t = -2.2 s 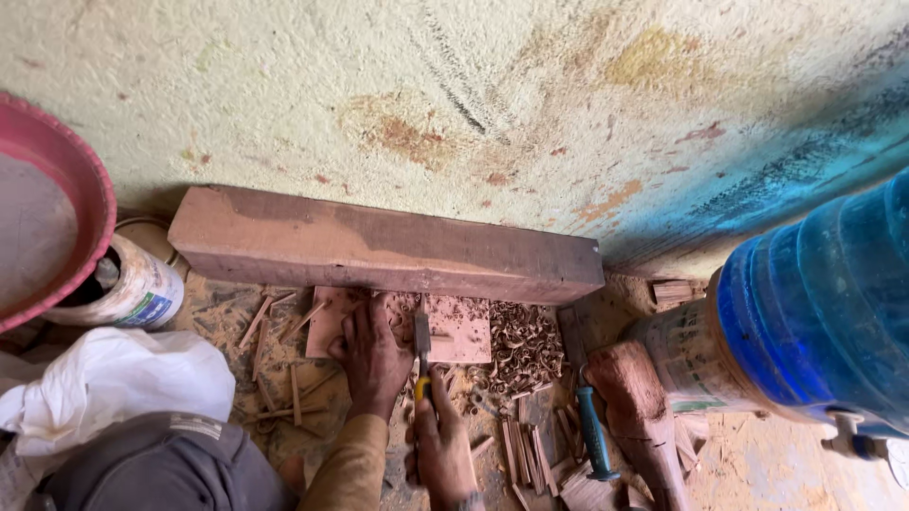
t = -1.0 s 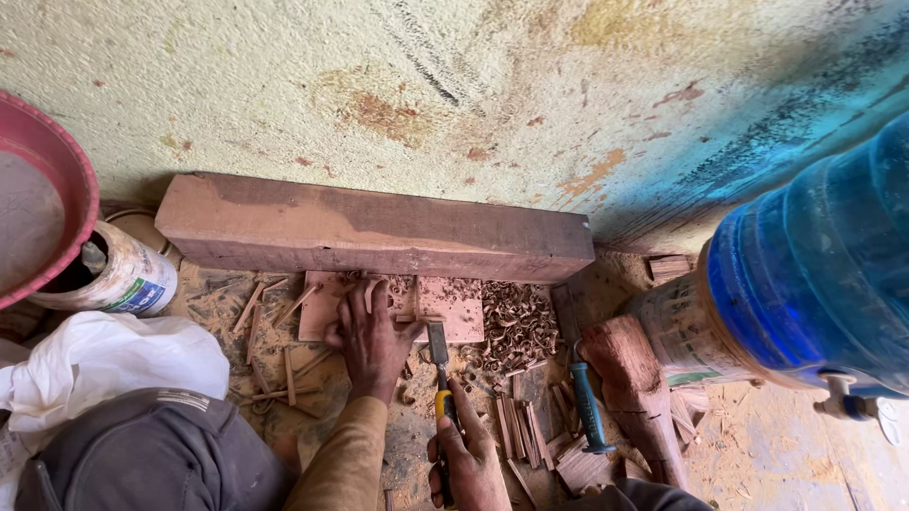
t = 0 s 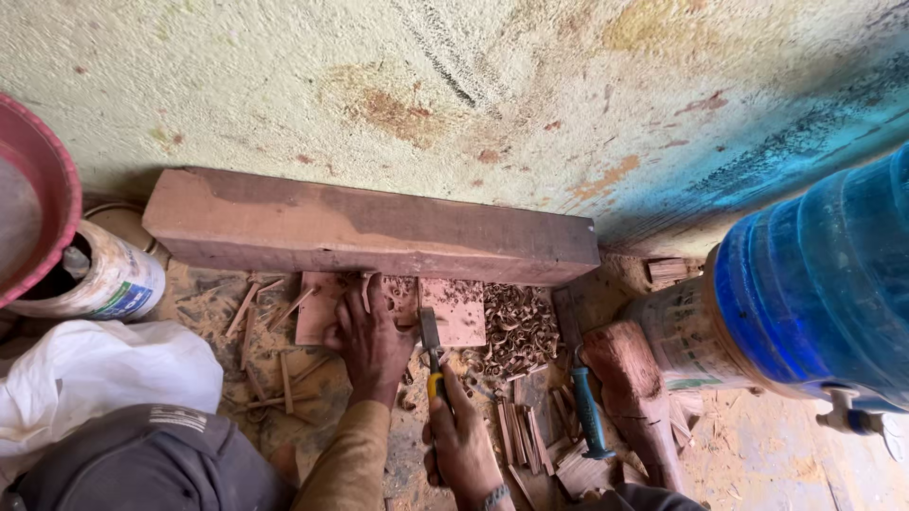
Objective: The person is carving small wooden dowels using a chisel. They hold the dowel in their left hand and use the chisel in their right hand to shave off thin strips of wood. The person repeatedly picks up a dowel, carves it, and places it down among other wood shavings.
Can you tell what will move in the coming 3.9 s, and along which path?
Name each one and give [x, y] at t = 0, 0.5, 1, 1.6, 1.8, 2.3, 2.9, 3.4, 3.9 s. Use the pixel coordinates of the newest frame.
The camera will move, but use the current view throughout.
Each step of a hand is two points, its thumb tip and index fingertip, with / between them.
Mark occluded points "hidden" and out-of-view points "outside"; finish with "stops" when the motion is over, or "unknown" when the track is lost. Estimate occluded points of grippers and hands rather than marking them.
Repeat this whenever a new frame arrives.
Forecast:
chisel with yellow and black handle: [435, 378] [435, 383] [434, 382] [429, 368] [427, 357] [428, 361] [504, 402] [511, 387] [514, 387]
small wooden dowel: [419, 295] [419, 296] [419, 291] [420, 287] [421, 286] [420, 286] [415, 297] [417, 287] [454, 296]
left hand: [431, 326]/[372, 277] [433, 326]/[371, 274] [409, 333]/[371, 270] [414, 331]/[373, 271] [404, 327]/[374, 271] [431, 322]/[371, 274] [419, 313]/[412, 288] [421, 284]/[420, 266] [436, 296]/[432, 273]
right hand: [438, 395]/[450, 368] [438, 405]/[445, 373] [436, 404]/[446, 370] [431, 391]/[441, 358] [427, 379]/[434, 349] [426, 373]/[439, 343] [507, 416]/[515, 386] [513, 408]/[520, 374] [515, 409]/[522, 372]

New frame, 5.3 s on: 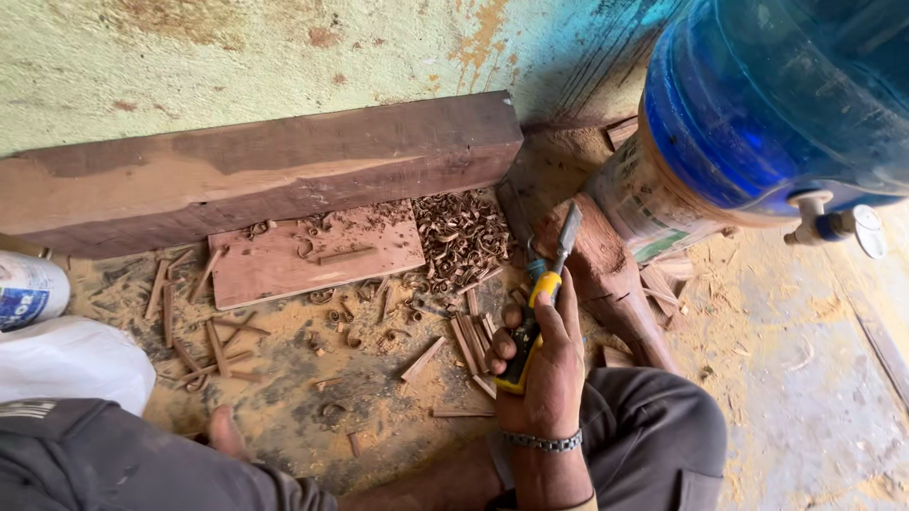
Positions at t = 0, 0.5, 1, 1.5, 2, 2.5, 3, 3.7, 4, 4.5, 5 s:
chisel with yellow and black handle: [550, 281] [627, 274] [611, 273] [547, 277] [496, 278] [488, 282] [480, 282] [479, 283] [478, 284] [468, 281] [464, 282]
small wooden dowel: [484, 386] [484, 386] [497, 370] [434, 273] [409, 245] [408, 242] [401, 258] [396, 246] [394, 259] hidden hidden
left hand: [384, 344]/[385, 320] [452, 396]/[453, 396] [469, 376]/[477, 373] [423, 289]/[429, 253] [394, 262]/[399, 242] [400, 262]/[394, 227] [386, 254]/[384, 217] [395, 254]/[386, 225] [387, 242]/[378, 220] [314, 220]/[309, 207] [317, 212]/[316, 207]
right hand: [541, 300]/[555, 258] [627, 296]/[627, 268] [613, 293]/[609, 272] [547, 296]/[551, 260] [499, 301]/[504, 262] [491, 301]/[499, 266] [483, 303]/[492, 266] [483, 299]/[488, 270] [482, 301]/[487, 271] [473, 297]/[476, 267] [471, 297]/[474, 269]

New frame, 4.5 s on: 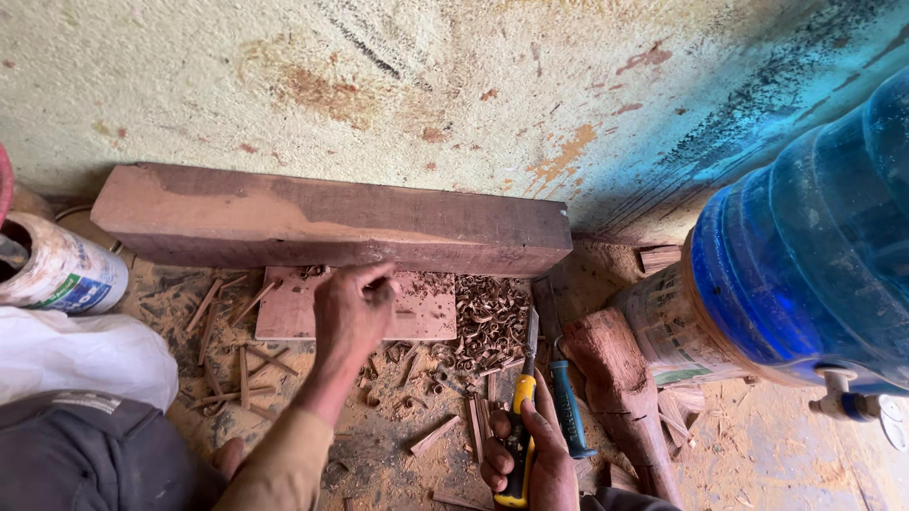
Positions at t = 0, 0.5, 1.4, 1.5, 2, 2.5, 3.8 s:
chisel with yellow and black handle: [525, 383] [519, 382] [493, 382] [492, 382] [484, 383] [454, 386] [401, 370]
left hand: [390, 287]/[388, 273] [387, 275]/[387, 270] [385, 324]/[388, 309] [392, 328]/[388, 307] [394, 321]/[383, 314] [401, 327]/[368, 276] [395, 328]/[358, 272]
right hand: [531, 403]/[533, 369] [526, 401]/[528, 369] [496, 400]/[505, 370] [494, 399]/[502, 367] [487, 399]/[498, 370] [457, 411]/[469, 375] [397, 382]/[414, 355]

